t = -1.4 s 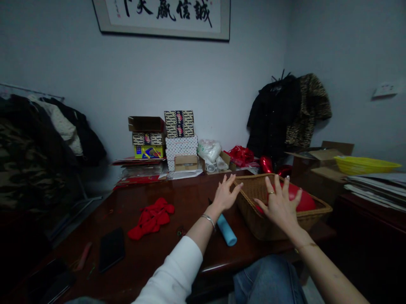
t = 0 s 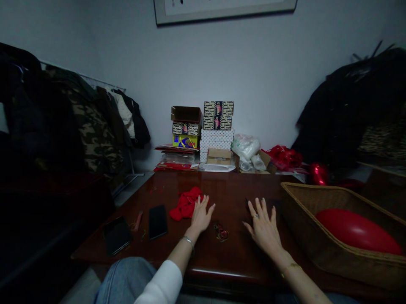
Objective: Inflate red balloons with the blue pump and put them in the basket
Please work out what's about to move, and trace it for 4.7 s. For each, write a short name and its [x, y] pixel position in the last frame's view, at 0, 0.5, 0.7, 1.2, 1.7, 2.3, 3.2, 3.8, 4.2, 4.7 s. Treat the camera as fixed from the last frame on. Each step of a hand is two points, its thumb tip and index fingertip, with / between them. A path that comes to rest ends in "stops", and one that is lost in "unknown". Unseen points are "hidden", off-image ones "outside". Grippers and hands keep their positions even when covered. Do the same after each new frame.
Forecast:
blue hand pump: [259, 225] [259, 225] [259, 225] [259, 225] [260, 226] [249, 227] [238, 235] [238, 238] [238, 237] [231, 225]
left hand: [213, 206]/[209, 196] [199, 204]/[196, 197] [198, 203]/[195, 196] [199, 204]/[197, 198] [199, 204]/[198, 200] [199, 202]/[200, 200] [205, 214]/[207, 209] [210, 222]/[212, 217] [213, 226]/[216, 217] [201, 202]/[208, 211]
right hand: [247, 220]/[250, 202] [249, 222]/[251, 207] [249, 222]/[251, 207] [256, 226]/[258, 211] [261, 229]/[261, 215] [254, 229]/[249, 213] [245, 238]/[233, 219] [246, 241]/[232, 220] [245, 241]/[232, 221] [236, 229]/[227, 211]

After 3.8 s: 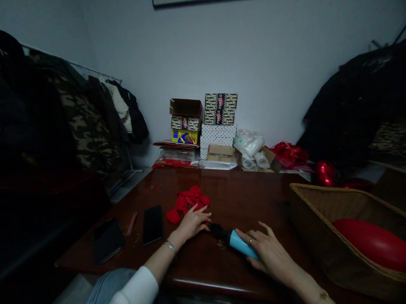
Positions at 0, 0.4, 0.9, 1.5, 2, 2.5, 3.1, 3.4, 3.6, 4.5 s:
blue hand pump: [241, 244] [241, 244] [233, 230] [212, 237] [209, 238] [207, 241] [218, 251] [213, 243] [209, 241] [217, 260]
red balloon: hidden hidden [193, 206] [186, 205] [182, 204] [180, 204] [179, 200] [180, 202] [179, 202] [176, 200]
left hand: [210, 229]/[212, 223] [214, 233]/[218, 224] [201, 205]/[208, 216] [191, 202]/[196, 207] [190, 202]/[195, 209] [188, 202]/[192, 209] [188, 202]/[193, 208] [191, 205]/[195, 213] unknown
right hand: [253, 254]/[237, 229] [252, 254]/[236, 229] [241, 239]/[231, 217] [219, 250]/[213, 225] [212, 255]/[210, 227] [212, 258]/[211, 230] [224, 270]/[219, 240] [219, 264]/[215, 235] [215, 259]/[212, 231] [224, 282]/[217, 250]

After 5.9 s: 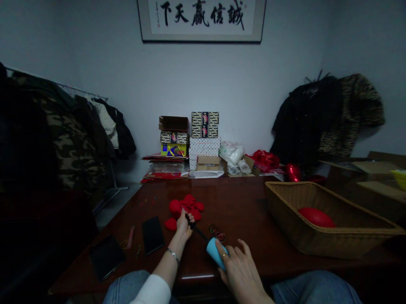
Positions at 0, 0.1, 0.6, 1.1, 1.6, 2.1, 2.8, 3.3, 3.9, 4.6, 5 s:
blue hand pump: [216, 253] [215, 252] [206, 237] [209, 246] [214, 252] [206, 237] [218, 257] [211, 243] [210, 247] [214, 248] [207, 239]
left hand: [185, 208]/[186, 213] [186, 208]/[187, 213] [191, 209]/[193, 216] [189, 209]/[191, 214] [188, 207]/[190, 213] [195, 211]/[196, 217] [187, 209]/[190, 214] [192, 212]/[195, 218] [190, 209]/[193, 216] [187, 210]/[190, 215] [193, 212]/[195, 217]
right hand: [222, 266]/[216, 240] [221, 265]/[216, 239] [211, 244]/[207, 227] [213, 260]/[210, 235] [219, 267]/[215, 240] [212, 246]/[208, 228] [222, 272]/[217, 245] [216, 253]/[212, 232] [215, 260]/[212, 235] [220, 260]/[215, 236] [211, 249]/[208, 227]

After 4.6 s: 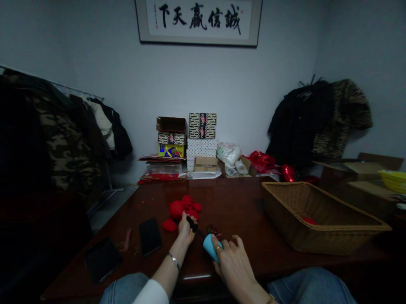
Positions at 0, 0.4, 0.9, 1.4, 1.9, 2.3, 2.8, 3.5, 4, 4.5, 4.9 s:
blue hand pump: [212, 248] [204, 239] [211, 252] [218, 256] [207, 240] [209, 248] [219, 259] [207, 243] [218, 259] [217, 255] [207, 240]
left hand: [185, 211]/[188, 216] [190, 212]/[193, 217] [184, 210]/[186, 215] [184, 210]/[187, 215] [191, 213]/[194, 219] [189, 210]/[191, 217] [186, 210]/[188, 216] [192, 214]/[195, 220] [187, 211]/[189, 216] [187, 212]/[189, 217] [194, 214]/[196, 219]
right hand: [217, 260]/[213, 236] [209, 249]/[206, 228] [217, 268]/[213, 240] [222, 270]/[217, 243] [211, 252]/[208, 230] [213, 262]/[211, 236] [224, 273]/[218, 245] [211, 257]/[209, 232] [222, 275]/[218, 245] [221, 269]/[217, 241] [211, 254]/[210, 230]

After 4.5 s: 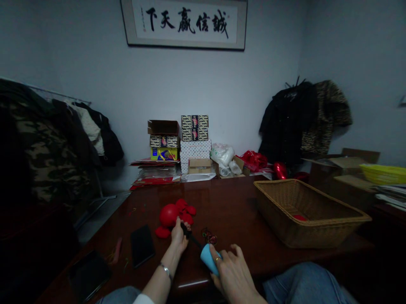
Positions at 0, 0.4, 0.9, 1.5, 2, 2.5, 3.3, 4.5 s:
blue hand pump: [211, 259] [201, 245] [199, 244] [198, 246] [214, 265] [205, 251] [207, 259] [200, 248]
red balloon: [169, 215] [174, 216] [175, 209] [171, 215] [168, 215] [171, 214] [167, 216] [172, 217]
right hand: [215, 274]/[210, 245] [204, 259]/[203, 235] [201, 258]/[201, 233] [201, 260]/[200, 235] [218, 280]/[213, 249] [209, 264]/[205, 238] [210, 276]/[207, 245] [204, 260]/[201, 237]

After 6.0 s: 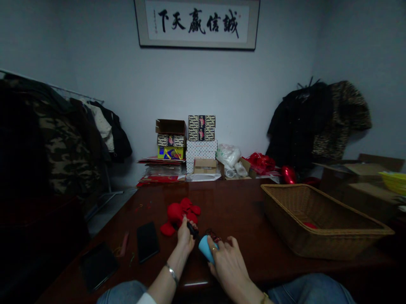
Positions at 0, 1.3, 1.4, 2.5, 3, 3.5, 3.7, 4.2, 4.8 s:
blue hand pump: [207, 249] [215, 259] [212, 255] [219, 266] [213, 257] [203, 246] [205, 253] [221, 269] [206, 248]
left hand: [187, 216]/[189, 221] [179, 216]/[184, 220] [181, 216]/[185, 221] [179, 215]/[183, 220] [182, 215]/[185, 220] [185, 215]/[189, 223] [183, 214]/[187, 222] [180, 214]/[183, 220] [188, 217]/[192, 225]
right hand: [212, 261]/[208, 236] [219, 273]/[213, 245] [216, 269]/[212, 242] [224, 282]/[217, 252] [217, 271]/[212, 245] [207, 258]/[205, 235] [210, 267]/[207, 240] [226, 284]/[218, 255] [210, 261]/[207, 237]

